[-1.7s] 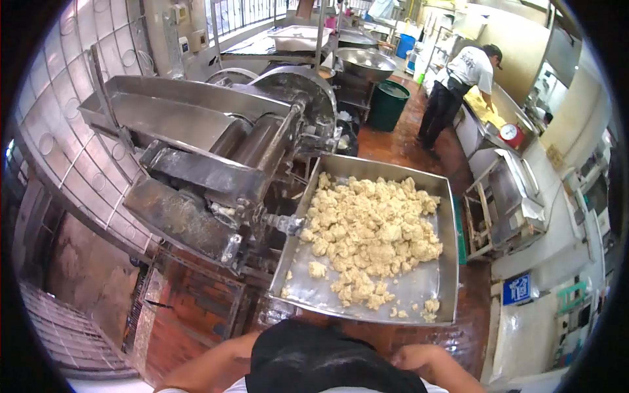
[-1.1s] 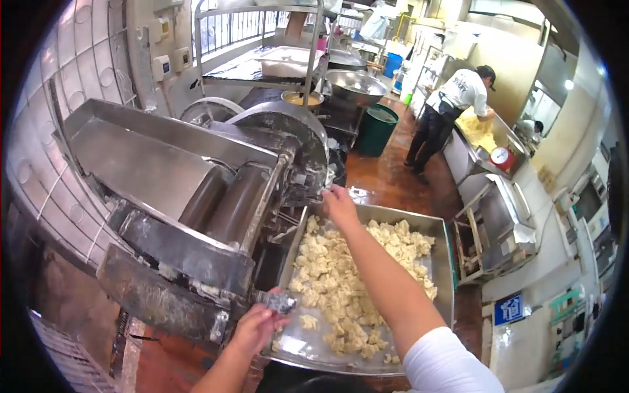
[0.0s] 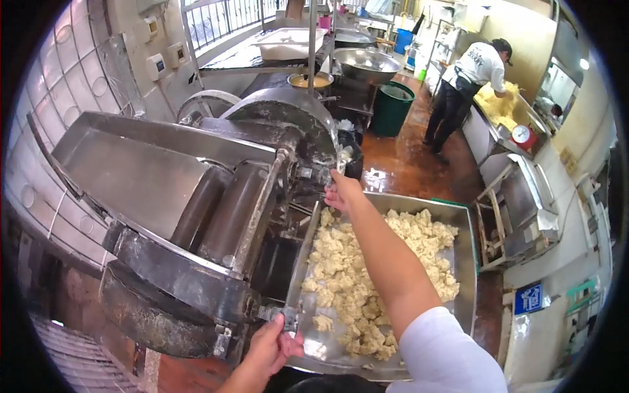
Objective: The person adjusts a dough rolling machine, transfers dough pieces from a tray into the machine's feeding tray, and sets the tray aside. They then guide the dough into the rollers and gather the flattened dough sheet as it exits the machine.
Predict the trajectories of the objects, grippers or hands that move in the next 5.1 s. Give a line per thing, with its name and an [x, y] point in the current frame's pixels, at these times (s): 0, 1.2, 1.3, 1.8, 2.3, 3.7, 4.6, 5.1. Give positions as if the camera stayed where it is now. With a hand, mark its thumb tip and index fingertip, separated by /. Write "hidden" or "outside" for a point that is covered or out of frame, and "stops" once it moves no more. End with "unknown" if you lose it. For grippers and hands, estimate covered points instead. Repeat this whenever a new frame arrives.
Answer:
left hand: [275, 317]/[298, 315] [289, 313]/[298, 285] [287, 322]/[301, 291] [273, 315]/[297, 318] [281, 319]/[296, 306] [272, 317]/[293, 319] [281, 316]/[298, 302] [282, 321]/[293, 308]
right hand: [331, 170]/[329, 180] [333, 179]/[338, 175] [329, 188]/[336, 169] [332, 171]/[333, 178] [330, 190]/[332, 174] [331, 171]/[333, 173] [327, 192]/[328, 171] [322, 187]/[325, 168]

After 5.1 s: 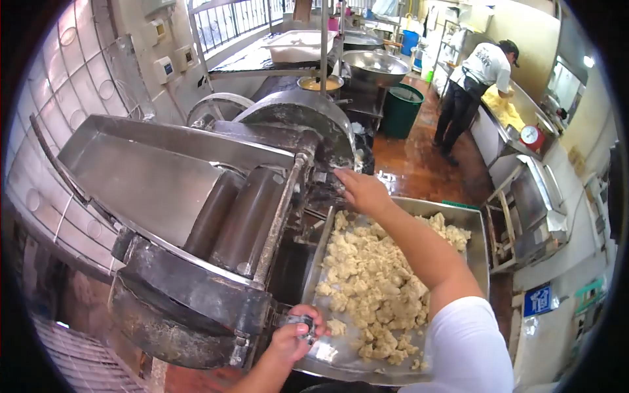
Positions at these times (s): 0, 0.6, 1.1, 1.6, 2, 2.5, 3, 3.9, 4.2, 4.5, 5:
left hand: [301, 329]/[313, 315] [294, 322]/[318, 317] [297, 326]/[313, 319] [296, 322]/[314, 323] [302, 317]/[315, 307] [303, 312]/[307, 313] [304, 314]/[306, 313] [304, 322]/[314, 310] [310, 322]/[308, 315] [311, 339]/[307, 317] [293, 316]/[309, 303]
right hand: [339, 192]/[342, 173] [346, 193]/[350, 173] [343, 164]/[342, 182] [342, 165]/[343, 180] [346, 163]/[358, 161] [343, 167]/[339, 179] [334, 192]/[337, 176] [330, 187]/[342, 176] [349, 178]/[341, 195] [333, 193]/[334, 188] [344, 202]/[351, 196]

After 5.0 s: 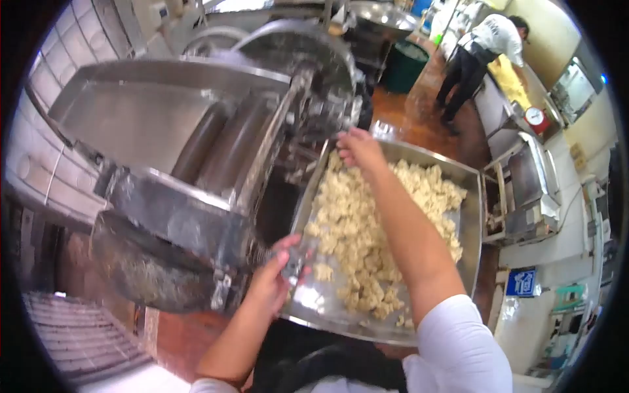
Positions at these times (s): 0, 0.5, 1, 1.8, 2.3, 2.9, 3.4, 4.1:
handful of crumbly dough: hidden hidden hidden hidden [390, 274] [380, 266] [381, 269] [466, 259]
left hand: [281, 252]/[298, 240] [280, 245]/[303, 243] [278, 244]/[302, 245] [292, 282]/[303, 275] [371, 317]/[370, 280] [371, 302]/[346, 275] [359, 262]/[364, 265] [461, 222]/[454, 227]
right hand: [341, 136]/[349, 132] [414, 261]/[405, 259] [388, 233]/[385, 227] [405, 213]/[414, 200] [402, 250]/[415, 233] [389, 241]/[401, 228] [398, 247]/[390, 249] [499, 253]/[476, 235]

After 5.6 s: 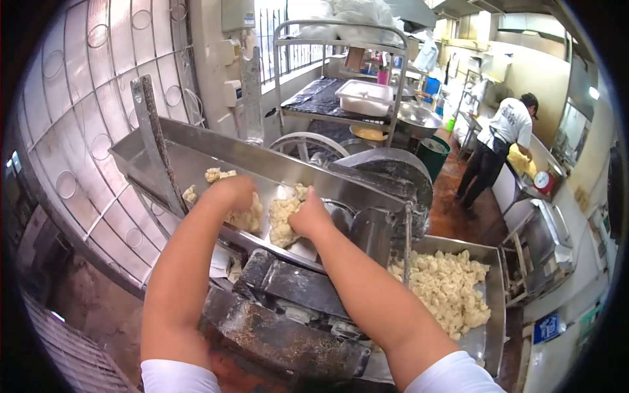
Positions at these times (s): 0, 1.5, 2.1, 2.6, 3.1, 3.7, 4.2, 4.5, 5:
handful of crumbly dough: [258, 209] [244, 209] stops
handful of crumbly dough: hidden hidden hidden [412, 323] [418, 333] [418, 339] [423, 335] [445, 320] [483, 299]
left hand: [242, 201]/[251, 196] [463, 376]/[447, 358] [412, 352]/[399, 348] [401, 321]/[380, 323] [408, 323]/[392, 326] [404, 329]/[399, 334] [432, 327]/[414, 331] [448, 310]/[432, 313] [488, 290]/[469, 283]
right hand: [292, 216]/[312, 190] [462, 309]/[464, 301] [432, 295]/[435, 292] [413, 306]/[424, 295] [412, 323]/[416, 312] [421, 318]/[425, 311] [425, 325]/[419, 323] [449, 302]/[443, 302] [494, 276]/[489, 275]

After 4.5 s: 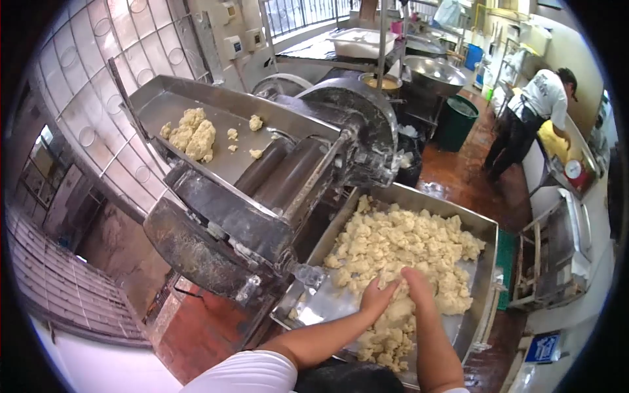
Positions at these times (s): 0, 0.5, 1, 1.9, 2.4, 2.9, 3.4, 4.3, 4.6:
handful of crumbly dough: [397, 293] [442, 279] [388, 322] [385, 313] [426, 296] [373, 139] [184, 105] [191, 116] [191, 118]
left hand: [398, 280]/[384, 279] [448, 269]/[430, 253] [373, 331]/[373, 299] [392, 314]/[373, 302] [422, 314]/[410, 287] [372, 167]/[342, 122] [186, 99]/[186, 100] [206, 93]/[203, 84] [202, 97]/[197, 99]
right hand: [407, 271]/[403, 270] [463, 252]/[460, 249] [417, 309]/[423, 308] [403, 299]/[406, 298] [449, 293]/[434, 282] [437, 127]/[401, 109] [204, 89]/[215, 97] [242, 155]/[257, 153] [232, 121]/[241, 121]

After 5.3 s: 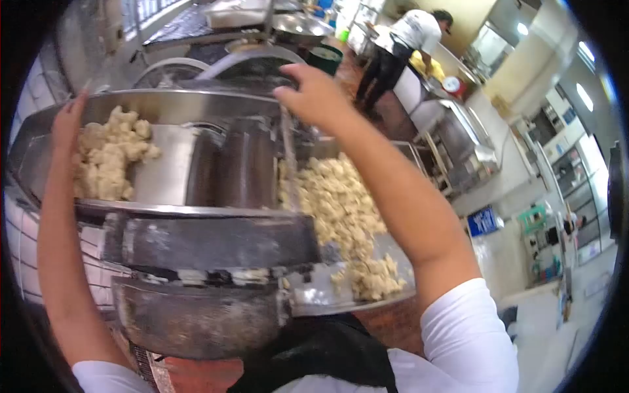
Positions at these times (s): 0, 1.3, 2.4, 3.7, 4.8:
handful of crumbly dough: hidden [341, 239] [374, 254] [127, 62] [89, 136]
left hand: [84, 93]/[76, 100] [306, 229]/[291, 234] [380, 229]/[368, 231] [103, 41]/[122, 38] [68, 127]/[58, 121]
right hand: [281, 94]/[288, 71] [391, 218]/[397, 208] [384, 231]/[370, 238] [146, 15]/[122, 34] [87, 123]/[84, 123]

